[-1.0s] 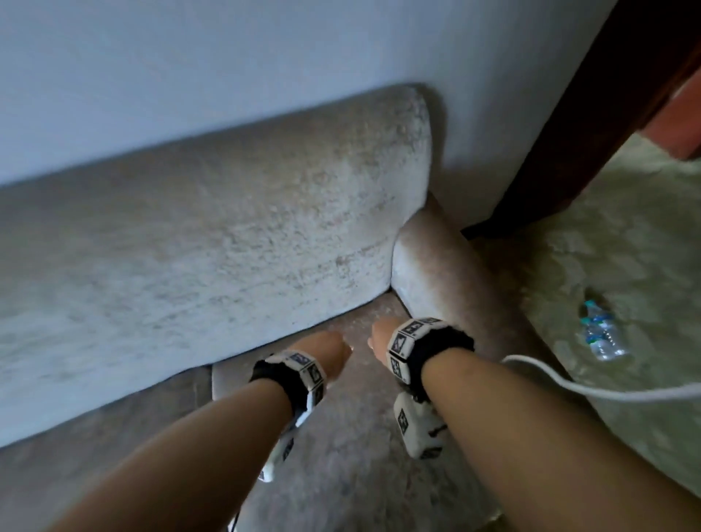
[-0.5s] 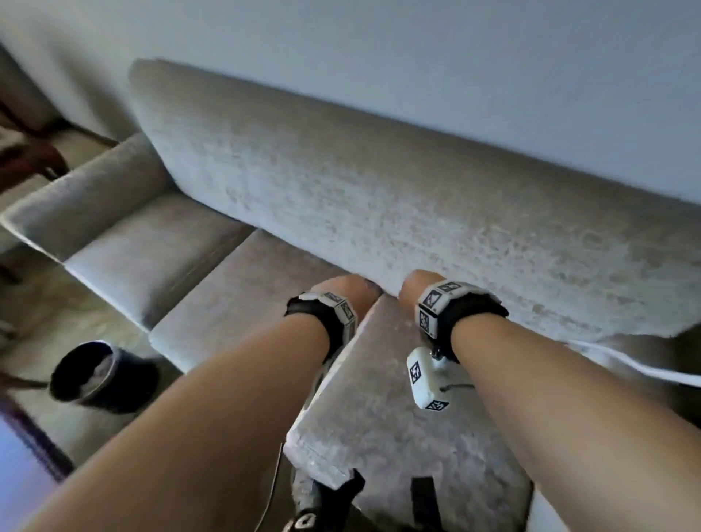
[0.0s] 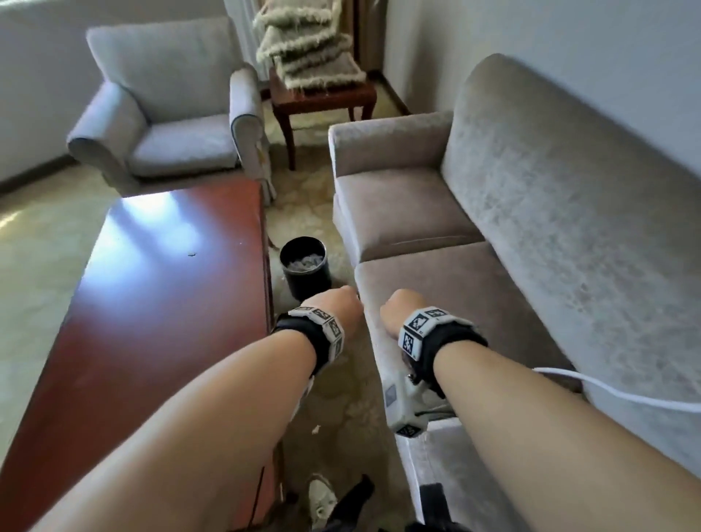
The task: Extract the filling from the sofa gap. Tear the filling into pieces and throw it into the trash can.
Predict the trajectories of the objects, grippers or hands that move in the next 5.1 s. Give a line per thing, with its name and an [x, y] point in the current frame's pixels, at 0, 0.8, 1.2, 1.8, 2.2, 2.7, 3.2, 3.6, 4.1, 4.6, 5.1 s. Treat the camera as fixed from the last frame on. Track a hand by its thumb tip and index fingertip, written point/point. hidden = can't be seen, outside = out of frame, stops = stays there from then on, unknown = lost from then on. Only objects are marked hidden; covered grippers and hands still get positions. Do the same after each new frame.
small white filling scraps: hidden [293, 237] [306, 200] [287, 188] [294, 219] [298, 237] hidden hidden hidden hidden hidden
white filling piece: hidden [301, 229] [308, 193] [302, 181] [306, 209] [305, 235] hidden hidden hidden hidden hidden
left hand: [356, 310]/[351, 311] [287, 230]/[288, 233] [303, 194]/[299, 206] [287, 185]/[287, 194] [297, 217]/[294, 223] [302, 238]/[297, 242] [294, 235]/[297, 235] [294, 237]/[296, 235] [297, 239]/[296, 239] [299, 240]/[300, 240] [294, 235]/[294, 239]
right hand: [387, 307]/[392, 317] [303, 223]/[305, 230] [309, 187]/[312, 199] [303, 178]/[304, 185] [310, 208]/[312, 214] [308, 233]/[309, 239] [307, 223]/[304, 228] [308, 226]/[305, 230] [307, 226]/[303, 230] [304, 226]/[302, 231] [296, 225]/[292, 228]

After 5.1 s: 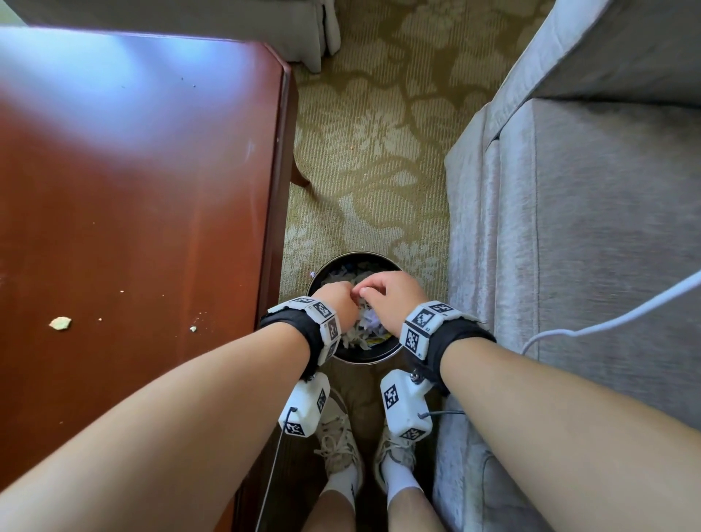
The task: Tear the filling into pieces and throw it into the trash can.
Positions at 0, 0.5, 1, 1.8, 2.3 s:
small coin: hidden [334, 279] [139, 341] outside outside
left hand: [349, 301]/[348, 300] [310, 293]/[325, 285] [110, 361]/[118, 361] outside outside
right hand: [362, 286]/[349, 292] [339, 275]/[345, 282] [133, 337]/[149, 337] outside outside

